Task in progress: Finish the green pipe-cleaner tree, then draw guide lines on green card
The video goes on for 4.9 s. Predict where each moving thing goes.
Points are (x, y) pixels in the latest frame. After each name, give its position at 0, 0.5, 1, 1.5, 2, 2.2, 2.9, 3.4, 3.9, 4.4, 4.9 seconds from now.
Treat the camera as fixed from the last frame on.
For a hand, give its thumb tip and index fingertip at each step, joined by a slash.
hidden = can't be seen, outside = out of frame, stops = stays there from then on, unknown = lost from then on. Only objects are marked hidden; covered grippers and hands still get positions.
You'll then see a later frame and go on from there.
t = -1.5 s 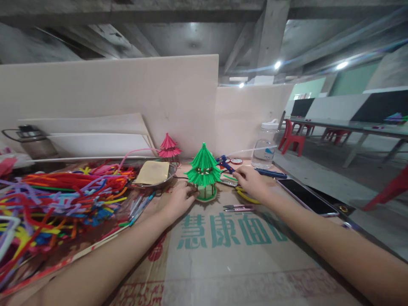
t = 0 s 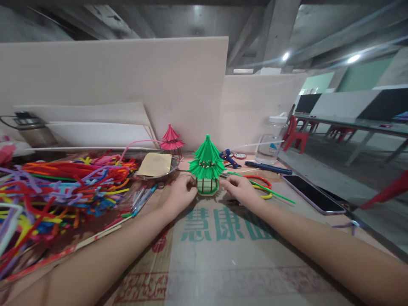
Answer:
green pipe cleaner: (265, 189) (265, 189) (265, 189) (260, 185) (235, 177) (240, 162) (240, 155) (235, 158) (228, 167) (230, 163) (222, 167)
left hand: (193, 189)/(196, 188) (204, 179)/(206, 188) (214, 194)/(206, 205) (213, 208)/(217, 222) (185, 156)/(189, 163) (184, 165)/(186, 170) (197, 176)/(198, 191) (204, 169)/(194, 147) (204, 175)/(200, 153) (195, 171)/(193, 149) (201, 167)/(202, 169)
right hand: (220, 181)/(227, 190) (217, 186)/(212, 184) (215, 184)/(212, 189) (236, 174)/(236, 173) (235, 174)/(228, 172) (244, 163)/(234, 160) (232, 159)/(223, 154) (227, 160)/(223, 161) (225, 169)/(220, 168) (232, 160)/(229, 168) (214, 166)/(213, 168)

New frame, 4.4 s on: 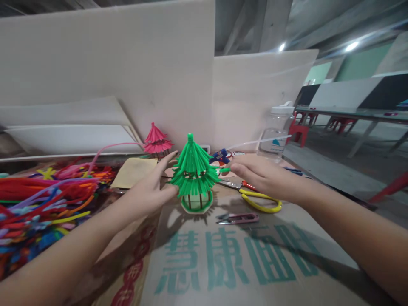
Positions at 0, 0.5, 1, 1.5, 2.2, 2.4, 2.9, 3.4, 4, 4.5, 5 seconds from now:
green pipe cleaner: (224, 171) (210, 181) (210, 185) (212, 179) (213, 182) (214, 183) (213, 183) (219, 179) (253, 182) (258, 175) (214, 174)
left hand: (178, 184)/(178, 153) (184, 180)/(186, 181) (187, 183)/(186, 181) (179, 177)/(179, 177) (187, 185)/(186, 185) (187, 185)/(188, 184) (188, 185)/(189, 184) (187, 183)/(188, 183) (184, 184)/(190, 180) (188, 185)/(194, 180) (188, 183)/(188, 178)
right hand: (227, 167)/(224, 176) (202, 178)/(202, 179) (204, 181)/(202, 182) (206, 178)/(200, 177) (207, 178)/(203, 179) (208, 178)/(202, 180) (207, 178)/(201, 181) (215, 176)/(202, 178) (205, 178)/(198, 179) (212, 172)/(211, 172) (214, 171)/(208, 175)

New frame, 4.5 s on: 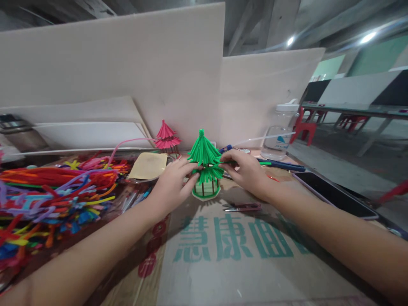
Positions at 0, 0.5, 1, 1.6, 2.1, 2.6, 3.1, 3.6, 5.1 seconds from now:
green pipe cleaner: (261, 164) (223, 163) (221, 164) (224, 163) (230, 162) (255, 161) (258, 156) (258, 158) (222, 155)
left hand: (198, 174)/(203, 171) (198, 173)/(198, 169) (180, 162)/(183, 161) (189, 166)/(182, 176) (189, 164)/(188, 168) (191, 167)/(190, 163) (192, 169)/(192, 162) (192, 171)/(196, 163) (191, 169)/(196, 170)
right hand: (220, 164)/(219, 164) (221, 163)/(216, 167) (220, 164)/(214, 168) (223, 163)/(217, 167) (221, 164)/(215, 167) (218, 165)/(212, 170) (224, 162)/(213, 165) (220, 160)/(216, 162) (220, 159)/(215, 159)

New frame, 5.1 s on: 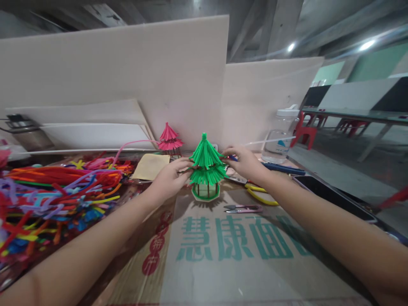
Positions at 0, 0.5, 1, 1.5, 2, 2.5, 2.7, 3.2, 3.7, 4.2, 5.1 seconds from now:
green pipe cleaner: (224, 157) (227, 154) (226, 160) (228, 150) (220, 155) (223, 154) (223, 152) (221, 164) stops
left hand: (194, 171)/(199, 172) (195, 168)/(196, 168) (198, 178)/(195, 163) (189, 173)/(190, 165) (182, 164)/(185, 160) (198, 172)/(199, 163) (199, 172)/(199, 161) (201, 170)/(200, 163) (194, 168)/(193, 162) (200, 172)/(195, 161) (201, 172)/(195, 160)
right hand: (222, 161)/(217, 161) (219, 166)/(217, 166) (220, 166)/(218, 167) (220, 165)/(217, 167) (215, 167)/(214, 168) (216, 166)/(214, 167) (217, 165)/(213, 165) (217, 167)/(215, 166) stops

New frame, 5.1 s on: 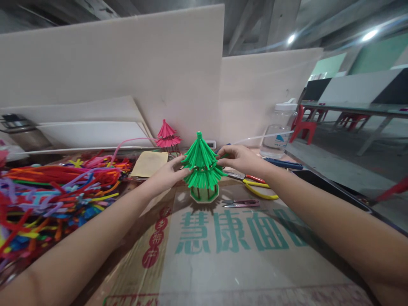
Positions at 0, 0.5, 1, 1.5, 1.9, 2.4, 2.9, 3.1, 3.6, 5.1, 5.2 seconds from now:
green pipe-cleaner tree: (201, 167) (205, 167) (212, 167) (207, 170) (197, 166) stops
green pipe cleaner: (215, 158) (213, 169) (220, 175) (176, 151) (128, 126) (224, 192) (285, 179) (256, 165) (246, 161) (222, 166) (223, 166)
left hand: (197, 168)/(192, 157) (199, 171)/(196, 162) (199, 173)/(195, 159) (171, 143)/(173, 154) (116, 106)/(128, 119) (205, 168)/(203, 187) (195, 171)/(189, 179) (196, 176)/(191, 177) (199, 176)/(193, 176) (199, 180)/(195, 174) (198, 180)/(196, 174)
right hand: (216, 164)/(216, 163) (224, 167)/(224, 168) (205, 188)/(196, 190) (210, 173)/(196, 154) (213, 157)/(214, 153) (226, 140)/(212, 142) (231, 160)/(214, 164) (226, 164)/(224, 166) (223, 160)/(224, 159) (215, 167)/(211, 169) (216, 168)/(211, 170)

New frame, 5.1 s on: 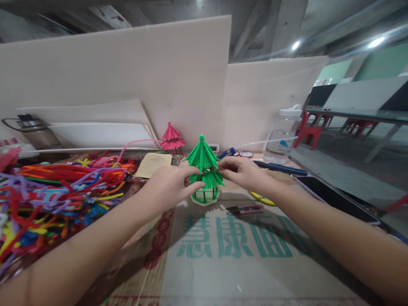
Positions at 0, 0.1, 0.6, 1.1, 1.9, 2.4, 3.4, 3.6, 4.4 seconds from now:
green pipe-cleaner tree: (204, 170) (204, 170) (204, 170) (204, 171) (204, 171) (204, 171) (200, 165) (206, 166) (213, 161)
green pipe cleaner: (226, 170) (226, 170) (226, 170) (231, 165) (220, 158) (326, 152) (265, 180) stops
left hand: (202, 183)/(199, 177) (202, 183)/(199, 176) (202, 184)/(198, 178) (185, 157)/(169, 171) (205, 161)/(196, 176) (178, 185)/(165, 190) (197, 185)/(197, 186) (199, 187)/(200, 186) (188, 175)/(188, 185)
right hand: (219, 171)/(215, 173) (219, 172)/(215, 173) (220, 171)/(215, 174) (228, 164)/(225, 166) (267, 108)/(258, 121) (302, 103)/(290, 118) (212, 186)/(208, 187) (211, 186)/(213, 193) (217, 180)/(220, 187)

